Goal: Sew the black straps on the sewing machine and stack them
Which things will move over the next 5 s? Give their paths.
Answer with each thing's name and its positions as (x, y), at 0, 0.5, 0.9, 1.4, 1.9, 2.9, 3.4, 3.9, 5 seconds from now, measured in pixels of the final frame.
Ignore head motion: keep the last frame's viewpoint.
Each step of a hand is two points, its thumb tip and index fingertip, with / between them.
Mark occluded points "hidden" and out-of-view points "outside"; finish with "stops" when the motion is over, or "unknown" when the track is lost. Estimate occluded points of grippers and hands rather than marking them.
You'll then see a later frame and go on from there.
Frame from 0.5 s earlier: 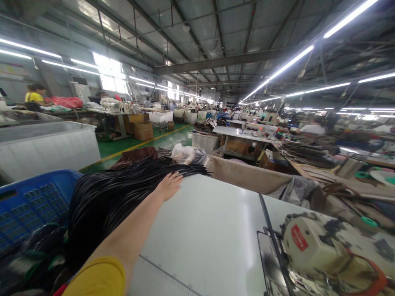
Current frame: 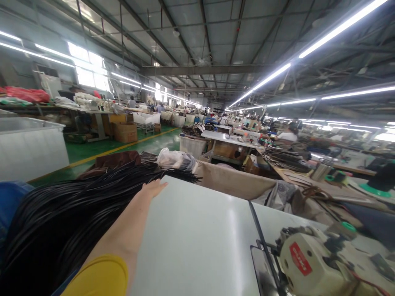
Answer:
black strap: hidden (277, 287) (278, 295) (272, 274) (268, 251) (263, 226) (257, 225) (252, 227) (241, 258)
bundle of black straps: (74, 212) (96, 214) stops
left hand: (167, 182)/(162, 179) (167, 196)/(166, 188) (182, 242)/(178, 220) outside outside (264, 277)/(273, 275) (268, 272)/(274, 266) (268, 279)/(270, 275) outside

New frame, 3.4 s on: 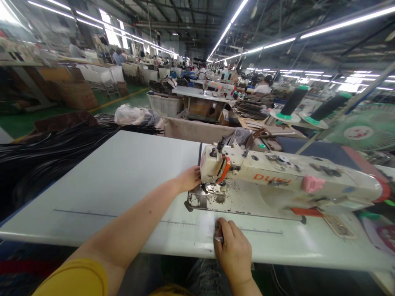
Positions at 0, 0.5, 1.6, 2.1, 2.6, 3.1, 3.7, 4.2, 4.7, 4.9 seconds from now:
black strap: (200, 155) (195, 155) (183, 175) (182, 192) (164, 210) (159, 199) (191, 231) stops
small metal thread snips: (218, 238) (218, 237) (217, 237) (217, 238) (245, 256) outside outside outside outside outside
left hand: (203, 180)/(208, 176) (201, 182)/(203, 181) (199, 199)/(202, 198) (200, 212)/(205, 200) (203, 223)/(208, 212) (207, 227)/(205, 213) (200, 222)/(200, 208) stops
right hand: (224, 234)/(219, 221) (222, 230)/(218, 220) (222, 230)/(218, 221) (223, 233)/(217, 222) (253, 252)/(241, 250) outside outside outside outside outside

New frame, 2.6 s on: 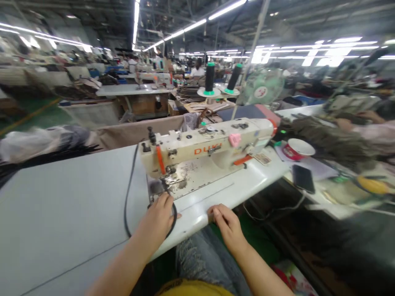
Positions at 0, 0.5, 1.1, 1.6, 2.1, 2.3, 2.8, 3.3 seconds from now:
black strap: (127, 226) (112, 219) (168, 225) stops
black strap: hidden hidden hidden hidden hidden hidden (344, 246) (316, 245)
small metal thread snips: (211, 215) (310, 239) (334, 243) (374, 253) (368, 248) (367, 257) (385, 251) (348, 254)
right hand: (215, 209)/(209, 213) (296, 225)/(296, 229) (322, 232)/(331, 238) (353, 239)/(359, 246) (353, 233)/(358, 240) (339, 237)/(340, 242) (356, 228)/(349, 231) (314, 230)/(306, 235)

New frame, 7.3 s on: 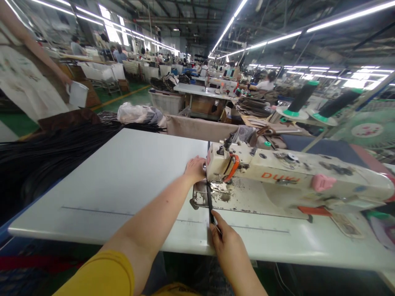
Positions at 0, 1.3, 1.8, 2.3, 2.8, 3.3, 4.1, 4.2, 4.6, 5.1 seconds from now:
black strap: (208, 150) (203, 152) (181, 158) (164, 169) (163, 174) (163, 165) (73, 164) (65, 164) (80, 159) (95, 155)
black strap: (211, 212) hidden (207, 196) (208, 196) (207, 186) (208, 187) hidden hidden hidden (208, 187)
small metal thread snips: hidden hidden (196, 206) (184, 200) (197, 206) (209, 219) hidden hidden hidden hidden
left hand: (209, 172)/(207, 161) (206, 161)/(202, 164) (187, 169)/(183, 173) (172, 191)/(169, 191) (166, 200)/(163, 201) (148, 196)/(151, 194) unknown

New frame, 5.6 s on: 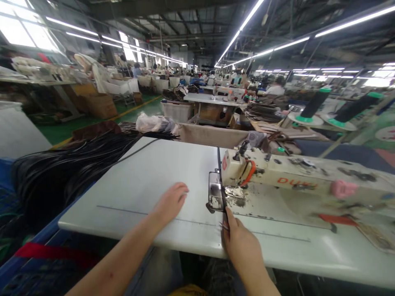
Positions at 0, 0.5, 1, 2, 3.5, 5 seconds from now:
black strap: (223, 201) (226, 204) (225, 202) (221, 179) (215, 160) (201, 179)
small metal thread snips: (223, 228) hidden hidden (245, 226) stops
left hand: (183, 194)/(188, 191) (216, 215)/(227, 204) (215, 215)/(227, 202) (216, 209)/(225, 199) (221, 182)/(227, 179) (219, 203)/(219, 200)
right hand: (228, 226)/(227, 208) (239, 222)/(236, 210) unknown

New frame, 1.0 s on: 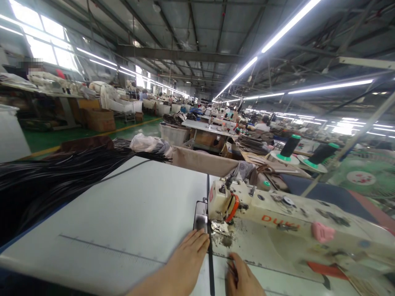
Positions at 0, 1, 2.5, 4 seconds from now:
black strap: (210, 238) (207, 209) (202, 188) (186, 207)
left hand: (198, 254)/(212, 238) (199, 247)/(210, 234) (208, 213)/(214, 210) (203, 238)/(204, 235)

